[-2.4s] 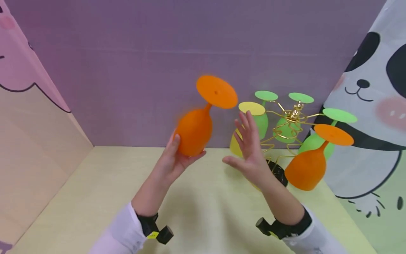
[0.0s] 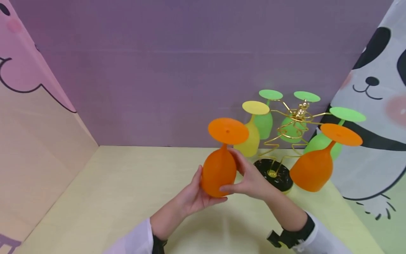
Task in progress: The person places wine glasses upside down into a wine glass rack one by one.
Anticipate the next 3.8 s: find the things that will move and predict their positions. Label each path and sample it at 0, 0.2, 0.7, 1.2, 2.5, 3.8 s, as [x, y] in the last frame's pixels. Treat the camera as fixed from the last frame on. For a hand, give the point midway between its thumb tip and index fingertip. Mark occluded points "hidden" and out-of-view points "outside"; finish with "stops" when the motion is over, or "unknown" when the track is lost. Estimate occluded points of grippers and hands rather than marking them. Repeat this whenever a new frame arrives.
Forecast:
orange plastic wine glass: [221, 166] [221, 164] [228, 154] [244, 143] [267, 146] [273, 155]
left hand: [212, 167] [212, 165] [201, 154] [165, 141] [150, 155] [165, 171]
right hand: [222, 168] [222, 166] [230, 156] [247, 144] [271, 145] [277, 154]

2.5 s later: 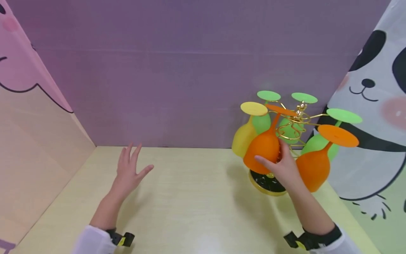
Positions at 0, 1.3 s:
orange plastic wine glass: [265, 147] [271, 155]
left hand: [148, 155] [163, 172]
right hand: [269, 146] [275, 155]

